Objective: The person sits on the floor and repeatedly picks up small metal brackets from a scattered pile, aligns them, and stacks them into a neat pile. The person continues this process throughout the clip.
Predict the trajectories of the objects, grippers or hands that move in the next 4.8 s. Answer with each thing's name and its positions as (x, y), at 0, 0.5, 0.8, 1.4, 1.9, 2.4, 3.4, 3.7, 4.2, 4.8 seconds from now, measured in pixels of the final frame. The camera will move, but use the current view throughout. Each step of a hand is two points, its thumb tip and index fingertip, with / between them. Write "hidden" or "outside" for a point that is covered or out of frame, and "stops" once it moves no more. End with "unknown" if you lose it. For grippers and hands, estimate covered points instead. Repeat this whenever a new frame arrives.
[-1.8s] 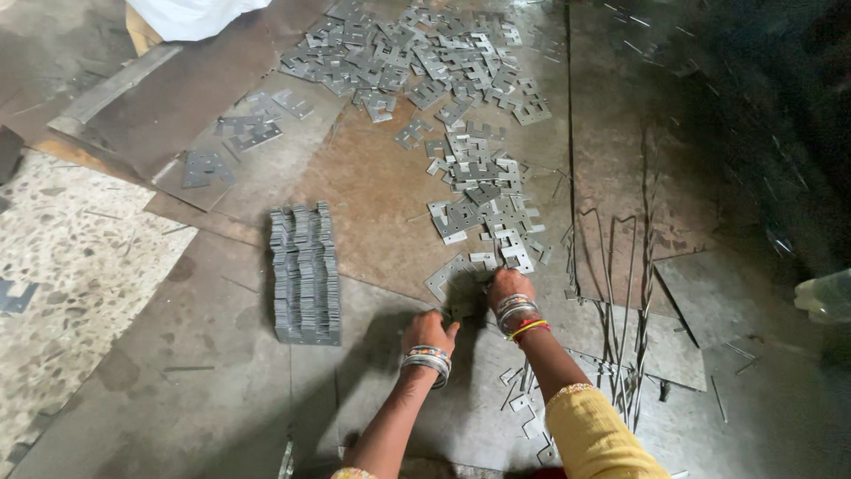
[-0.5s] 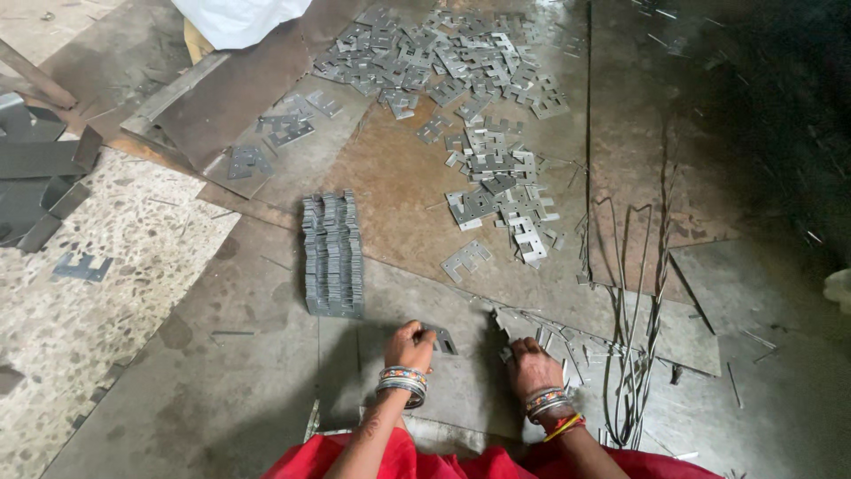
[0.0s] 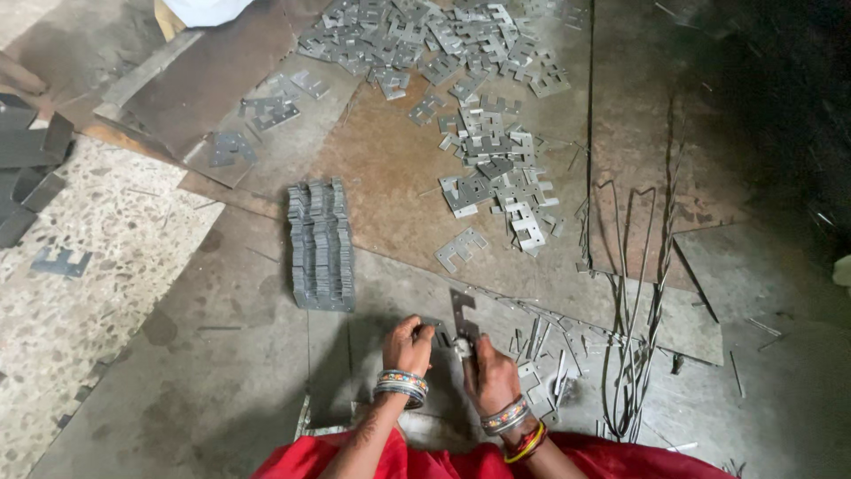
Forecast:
bundle of E-shaped metal plates: (436, 333) (442, 343) (441, 337) (444, 332) (440, 304) (436, 332) (428, 286) (425, 286) (426, 298) (436, 301)
E-shaped metal plate: (464, 315) (449, 327) (454, 325) (472, 336) (531, 367) (470, 331) hidden hidden hidden hidden
left hand: (431, 325)/(427, 336) (433, 329)/(430, 340) (439, 329)/(433, 330) (439, 333)/(426, 335) (421, 294)/(415, 303) (427, 292)/(433, 297) (438, 292)/(419, 263) (434, 285)/(416, 256) (436, 299)/(412, 261) (440, 292)/(428, 272)
right hand: (466, 359)/(473, 343) (463, 362)/(470, 349) (466, 362)/(470, 346) (480, 367)/(492, 361) (533, 372)/(542, 362) (512, 304)/(492, 284) (531, 219)/(528, 195) (523, 262)/(517, 242) (500, 282)/(495, 256) (509, 338)/(514, 308)

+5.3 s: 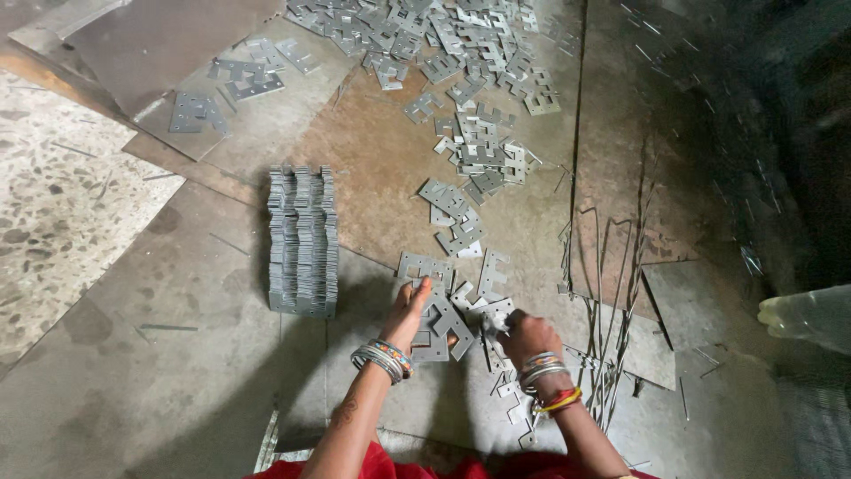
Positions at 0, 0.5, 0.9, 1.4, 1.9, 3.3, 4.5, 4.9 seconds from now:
bundle of E-shaped metal plates: (428, 326) (429, 325) (429, 327) (428, 318) (420, 315) (400, 301) (420, 323) (406, 334)
E-shaped metal plate: (499, 323) (521, 335) (460, 336) hidden hidden hidden hidden hidden
left hand: (423, 282)/(425, 298) (439, 312)/(425, 281) (444, 317)/(441, 287) (436, 283)/(416, 273) (423, 279)/(420, 282) (382, 261)/(389, 266) (426, 330)/(408, 290) (417, 332)/(410, 306)
right hand: (497, 334)/(512, 325) (536, 333)/(535, 322) (490, 338)/(486, 325) (495, 327)/(490, 315) (501, 322)/(489, 299) (425, 279)/(423, 257) (451, 386)/(472, 368) (437, 383)/(465, 347)

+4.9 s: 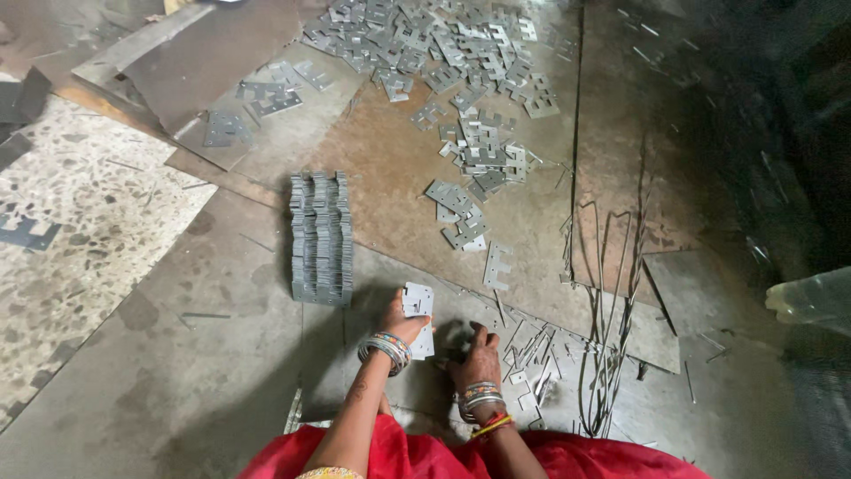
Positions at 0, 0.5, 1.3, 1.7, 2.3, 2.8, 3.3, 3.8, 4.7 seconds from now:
bundle of E-shaped metal plates: (419, 319) (413, 328) (444, 354) (450, 352) (438, 344) (436, 343) (447, 345) (402, 317) (320, 298)
left hand: (429, 317)/(421, 294) (426, 322)/(413, 298) (451, 346)/(425, 319) (450, 318)/(437, 295) (397, 308)/(422, 308) (404, 309)/(418, 302) (441, 355)/(440, 335) (409, 328)/(407, 312) (345, 293)/(332, 250)
right hand: (448, 362)/(474, 328) (469, 324)/(479, 311) (450, 369)/(457, 347) (445, 368)/(454, 334) (448, 364)/(470, 327) (445, 364)/(466, 325) (457, 376)/(481, 339) (514, 380)/(529, 356) (449, 229)/(463, 205)

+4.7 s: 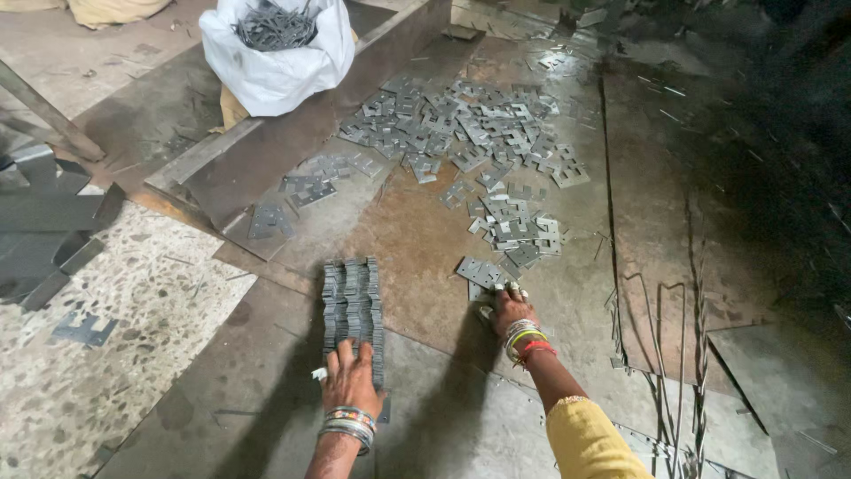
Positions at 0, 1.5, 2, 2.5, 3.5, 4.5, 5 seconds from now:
bundle of E-shaped metal plates: (538, 344) (538, 344) (538, 344) (538, 337) (488, 440) (450, 437) (460, 441)
E-shaped metal plate: hidden (572, 434) (588, 402) (585, 399) (523, 446) (531, 432) hidden
left hand: (381, 393)/(367, 348) (473, 411)/(463, 390) (557, 368)/(526, 352) (551, 364)/(519, 341) (484, 440)/(471, 450) (450, 408)/(445, 415) (461, 425)/(455, 410)
right hand: (488, 312)/(501, 286) (590, 449)/(583, 438) (595, 433)/(594, 418) (605, 427)/(606, 413) outside (549, 474)/(538, 454) (496, 401)/(491, 383)

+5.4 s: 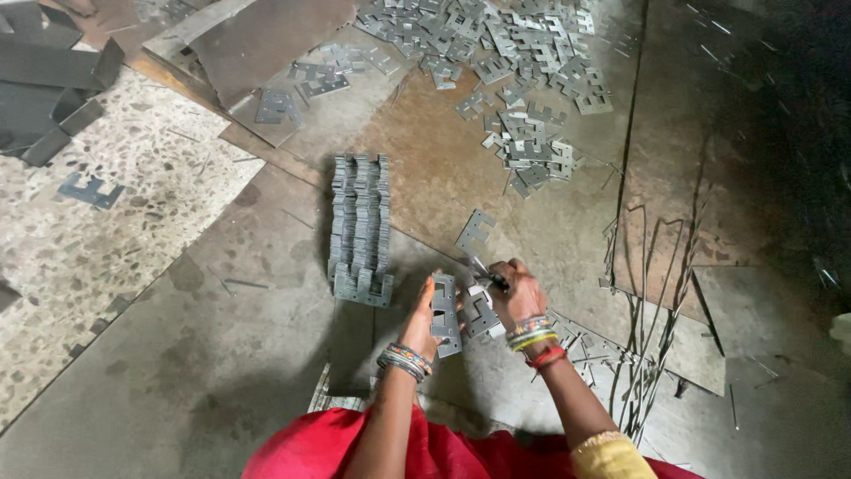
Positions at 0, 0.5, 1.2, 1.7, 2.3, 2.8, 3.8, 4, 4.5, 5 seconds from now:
bundle of E-shaped metal plates: (444, 315) (444, 319) (451, 319) (448, 315) (448, 304) (459, 307) (443, 297) (442, 298) (442, 297) (444, 291)
E-shaped metal plate: (475, 230) (475, 230) (475, 230) (483, 236) (532, 286) hidden hidden hidden hidden hidden
left hand: (429, 282)/(447, 280) (416, 281)/(444, 278) (423, 278)/(451, 286) (432, 276)/(443, 280) (433, 267)/(436, 269) (432, 269)/(469, 281) (413, 265)/(432, 270) (414, 265)/(432, 270) (413, 266)/(431, 271) (415, 261)/(431, 264)
right hand: (493, 291)/(491, 277) (480, 343)/(471, 313) (493, 318)/(510, 296) (499, 256)/(495, 239) (545, 293)/(545, 273) (498, 294)/(491, 275) (491, 289)/(498, 274) (490, 294)/(495, 276) (493, 295)/(498, 282) (525, 279)/(516, 267)

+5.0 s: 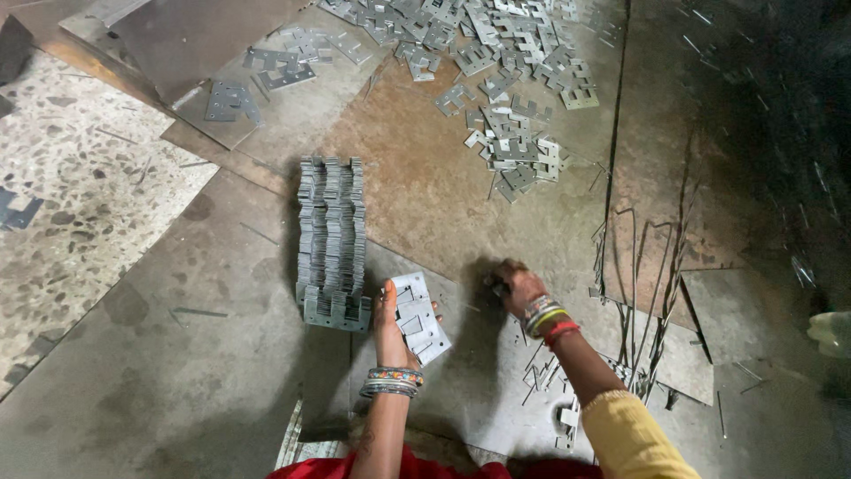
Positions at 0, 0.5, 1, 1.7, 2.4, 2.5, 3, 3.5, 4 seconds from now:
bundle of E-shaped metal plates: (419, 317) (417, 322) (415, 321) (418, 322) (460, 360) (452, 357) (464, 357) (454, 347) (353, 349)
bunch of thin metal scraps: (548, 379) (569, 373) (574, 369) (600, 388) stops
left hand: (386, 285)/(404, 284) (387, 287)/(402, 288) (385, 286)/(401, 288) (430, 315)/(408, 294) (466, 360)/(451, 310) (442, 320)/(422, 303) (429, 311)/(440, 304) (433, 310)/(442, 305) (264, 247)/(278, 249)
right hand: (501, 290)/(492, 277) (523, 339)/(520, 323) (465, 322)/(461, 301) (548, 431)/(539, 396) (470, 378)/(476, 342) (467, 377)/(473, 345) (469, 373)/(496, 331) (468, 374)/(472, 343) (380, 374)/(376, 345)

